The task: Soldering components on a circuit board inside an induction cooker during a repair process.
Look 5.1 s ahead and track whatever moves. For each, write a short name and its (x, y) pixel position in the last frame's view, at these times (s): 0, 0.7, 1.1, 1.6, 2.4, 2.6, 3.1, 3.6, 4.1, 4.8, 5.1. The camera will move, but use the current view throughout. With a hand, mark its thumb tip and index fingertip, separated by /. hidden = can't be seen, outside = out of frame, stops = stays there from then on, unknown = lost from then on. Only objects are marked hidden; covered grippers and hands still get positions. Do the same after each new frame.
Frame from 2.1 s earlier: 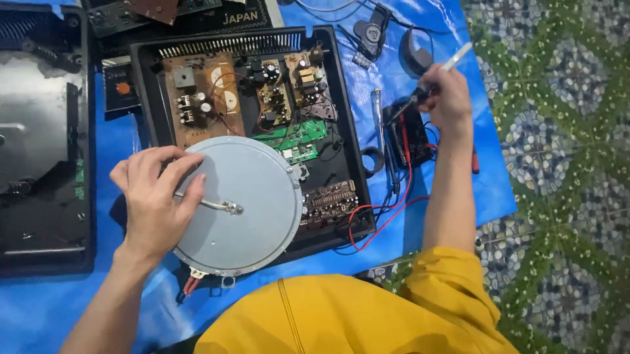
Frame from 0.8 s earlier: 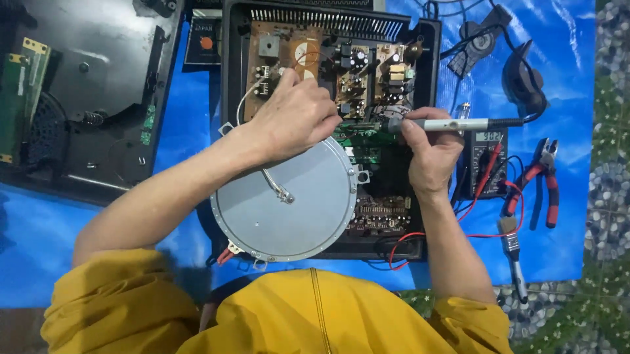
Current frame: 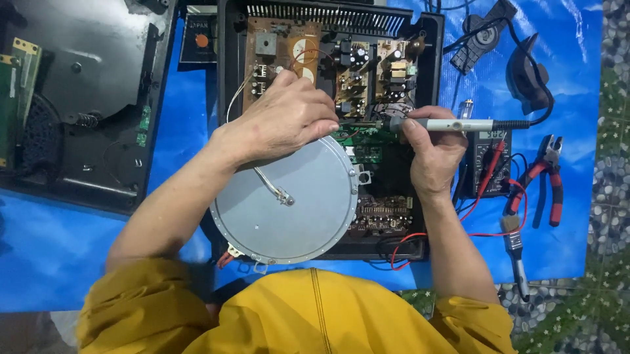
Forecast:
white and grey soldering iron: (436, 125) (437, 127) (437, 128) (432, 132) (436, 126) (436, 127) (435, 127) (461, 122) (450, 123) (442, 126) (439, 126)
left hand: (340, 122)/(331, 126) (345, 130)/(337, 125) (337, 123)/(339, 113) (339, 124)/(339, 113) (336, 117)/(336, 110) (336, 118)/(335, 111) (337, 118)/(336, 110) (298, 79)/(293, 56) (288, 85)/(286, 76) (290, 84)/(287, 72) (290, 85)/(286, 70)
right hand: (404, 118)/(408, 115) (406, 120)/(410, 117) (407, 122)/(412, 120) (403, 125)/(410, 124) (408, 122)/(413, 119) (407, 122)/(412, 120) (406, 122)/(412, 119) (442, 112)/(443, 110) (433, 115)/(430, 114) (421, 121)/(419, 119) (418, 122)/(416, 120)

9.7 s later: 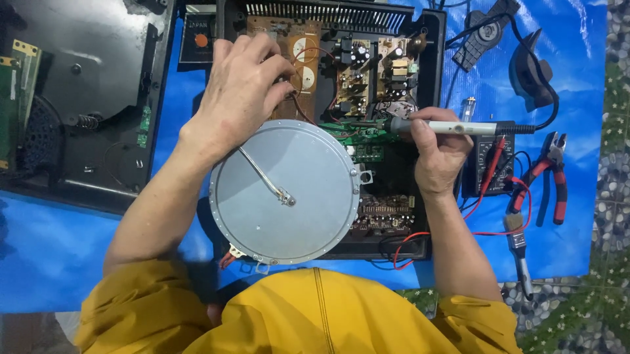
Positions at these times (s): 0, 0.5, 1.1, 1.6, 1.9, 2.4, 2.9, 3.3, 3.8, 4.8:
white and grey soldering iron: (437, 127) (436, 128) (434, 127) (441, 129) (451, 126) (442, 128) (437, 128) (438, 129) (436, 130) (445, 126)
left hand: (290, 85)/(287, 70) (289, 84)/(286, 70) (290, 85)/(288, 72) (292, 83)/(291, 72) (304, 82)/(300, 76) (337, 121)/(337, 108) (341, 125)/(346, 99) stops

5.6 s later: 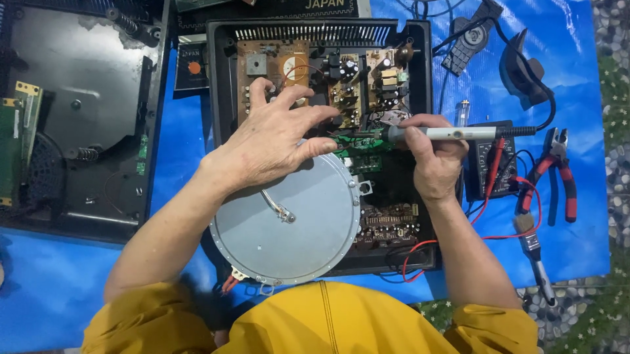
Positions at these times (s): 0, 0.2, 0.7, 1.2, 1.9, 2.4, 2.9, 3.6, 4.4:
left hand: (334, 140)/(336, 115) (334, 142)/(336, 114) (334, 142)/(336, 113) (334, 140)/(336, 111) (334, 139)/(336, 112) (332, 136)/(336, 114) (329, 131)/(336, 114) (325, 129)/(335, 113) (322, 125)/(332, 113)
right hand: (410, 128)/(403, 127) (408, 130)/(401, 127) (406, 130)/(400, 128) (411, 125)/(406, 123) (416, 125)/(407, 124) (410, 127)/(403, 127) (407, 127)/(401, 127) (421, 119)/(414, 119) (415, 122)/(408, 121)

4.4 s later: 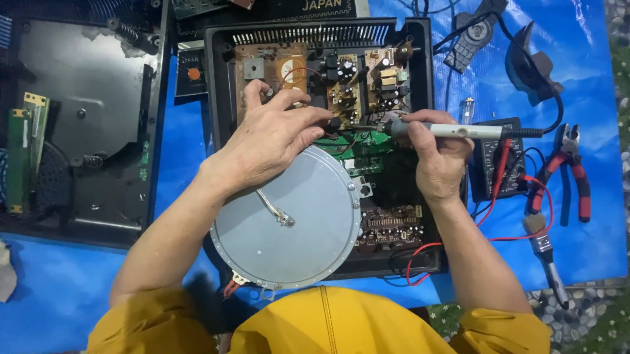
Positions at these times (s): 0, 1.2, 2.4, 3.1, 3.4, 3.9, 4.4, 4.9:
white and grey soldering iron: (440, 130) (434, 134) (441, 131) (460, 127) (470, 125) (463, 123) (459, 124) (447, 131)
left hand: (318, 129)/(329, 116) (320, 133)/(328, 117) (322, 136)/(328, 116) (322, 135)/(329, 116) (320, 135)/(325, 111) (281, 98)/(281, 88) (283, 96)/(281, 95) (284, 97)/(284, 99)
right hand: (413, 123)/(407, 123) (407, 130)/(401, 129) (417, 124)/(409, 123) (437, 117)/(428, 118) (450, 117)/(437, 120) (442, 113)/(434, 112) (437, 115)/(430, 114) (424, 124)/(415, 128)

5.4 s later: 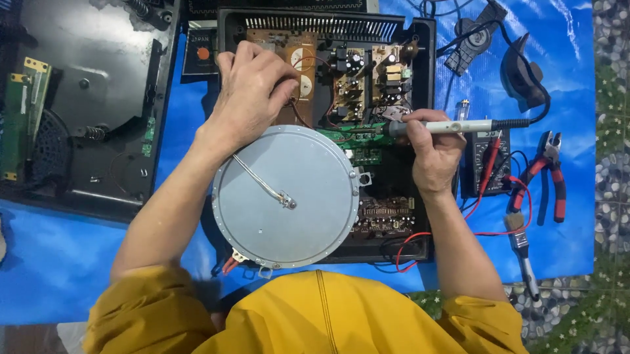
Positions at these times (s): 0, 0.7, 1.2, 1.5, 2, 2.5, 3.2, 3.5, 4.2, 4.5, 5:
white and grey soldering iron: (434, 127) (432, 128) (427, 134) (432, 130) (427, 134) (429, 132) (429, 131) (440, 128) (427, 131) (427, 131) (456, 127)
right hand: (412, 122)/(407, 121) (410, 122)/(403, 122) (403, 128)/(401, 126) (409, 124)/(405, 124) (402, 129)/(401, 127) (406, 126)/(402, 125) (405, 126)/(402, 125) (417, 120)/(411, 121) (409, 124)/(399, 124) (408, 124)/(399, 124) (439, 117)/(428, 118)

